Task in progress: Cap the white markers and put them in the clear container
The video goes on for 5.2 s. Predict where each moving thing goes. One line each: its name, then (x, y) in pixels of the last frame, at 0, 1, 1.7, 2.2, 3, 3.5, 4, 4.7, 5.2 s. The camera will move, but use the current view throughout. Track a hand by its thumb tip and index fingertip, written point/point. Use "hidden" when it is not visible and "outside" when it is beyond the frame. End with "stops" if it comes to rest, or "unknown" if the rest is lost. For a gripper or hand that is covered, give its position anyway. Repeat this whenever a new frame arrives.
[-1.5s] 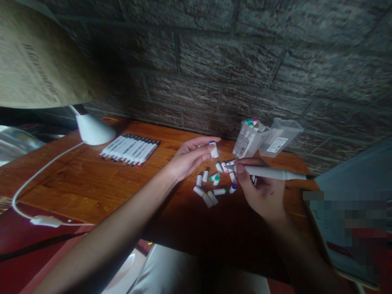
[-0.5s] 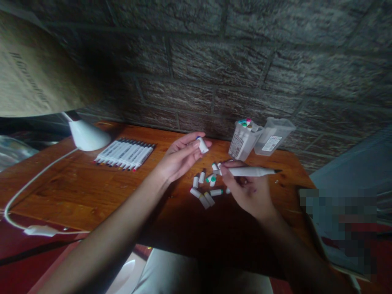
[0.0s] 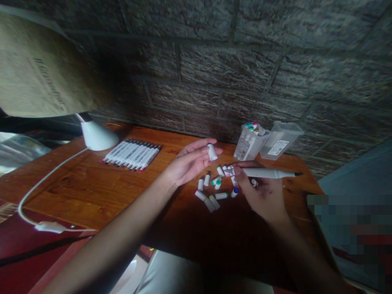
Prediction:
white dual-tip marker: (265, 173) (275, 163) (271, 158) (269, 158) (260, 158) (247, 169) (271, 165) (243, 174) (266, 171)
white cap with blue end: (212, 152) (214, 151) (212, 161) (209, 169) stops
white cap with dark end: (207, 179) (207, 179) (207, 179) (207, 179) (208, 176) (210, 157) (209, 154) (214, 159) (215, 157)
left hand: (209, 151)/(214, 143) (214, 151)/(216, 144) (217, 165)/(217, 161) (211, 169)/(204, 169) (215, 171)/(210, 174) (211, 151)/(212, 151) (208, 148)/(212, 149) (215, 152)/(216, 154) (214, 149)/(215, 149)
right hand: (235, 172)/(232, 170) (251, 158)/(251, 158) (255, 153)/(252, 164) (254, 153)/(253, 168) (246, 155)/(243, 160) (247, 158)/(245, 152) (253, 163)/(248, 155) (229, 174)/(224, 166) (242, 169)/(238, 169)

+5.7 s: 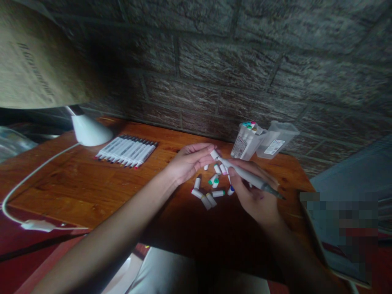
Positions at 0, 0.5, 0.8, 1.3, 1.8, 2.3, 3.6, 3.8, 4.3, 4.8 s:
white dual-tip marker: (251, 178) (258, 173) (262, 168) (262, 178) (257, 171) (266, 167) (261, 159) (261, 157) (251, 158) (252, 160)
white cap with dark end: (214, 154) (217, 155) (217, 154) (218, 157) (212, 150) (218, 154) (222, 154) (223, 151) (228, 158) hidden
left hand: (215, 149)/(218, 147) (215, 148)/(218, 146) (216, 148)/(219, 146) (218, 150)/(219, 148) (213, 145)/(215, 143) (216, 148)/(219, 146) (219, 153)/(215, 147) (219, 152)/(214, 145) (224, 162)/(225, 152) (229, 166)/(230, 156)
right hand: (232, 173)/(228, 164) (236, 171)/(234, 173) (240, 168)/(238, 170) (239, 173)/(237, 165) (239, 169)/(237, 173) (242, 167)/(240, 168) (251, 155)/(245, 152) (251, 155)/(247, 150) (251, 151)/(247, 161) (252, 150)/(252, 169)

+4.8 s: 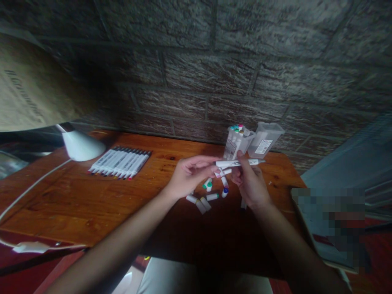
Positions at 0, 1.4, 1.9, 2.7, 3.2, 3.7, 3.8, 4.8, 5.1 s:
white dual-tip marker: (239, 163) (256, 158) (259, 157) (241, 160) (236, 164) (240, 173) (242, 173) (230, 155) (211, 138)
white cap with green end: (209, 187) (209, 187) (210, 186) (212, 161) (214, 172) (223, 186) (226, 185) hidden hidden
left hand: (218, 170)/(219, 160) (205, 179)/(206, 179) (213, 191)/(217, 189) (212, 165)/(211, 158) (213, 180)/(217, 168) (222, 196)/(225, 182) (223, 193)/(225, 182) (209, 159)/(211, 161) (194, 144)/(195, 150)
right hand: (238, 153)/(241, 171) (254, 147)/(253, 167) (258, 145)/(255, 167) (237, 157)/(232, 165) (234, 159)/(232, 172) (233, 165)/(237, 176) (234, 163)/(238, 175) (225, 166)/(226, 172) (214, 196)/(209, 194)

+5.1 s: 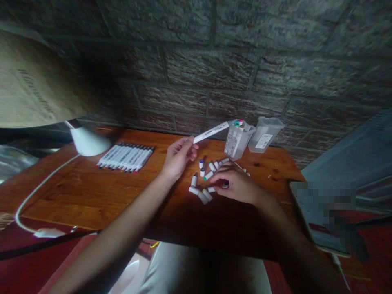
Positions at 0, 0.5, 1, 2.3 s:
white dual-tip marker: (211, 132) (207, 147) stops
white cap with dark green end: (212, 189) (233, 155) (238, 149) (234, 150)
left hand: (195, 138)/(196, 144) (193, 138)/(196, 138) (189, 135)/(191, 135) (190, 135)/(192, 136)
right hand: (214, 188)/(210, 186) (233, 161)/(231, 155) (238, 156)/(237, 148) (235, 156)/(235, 149)

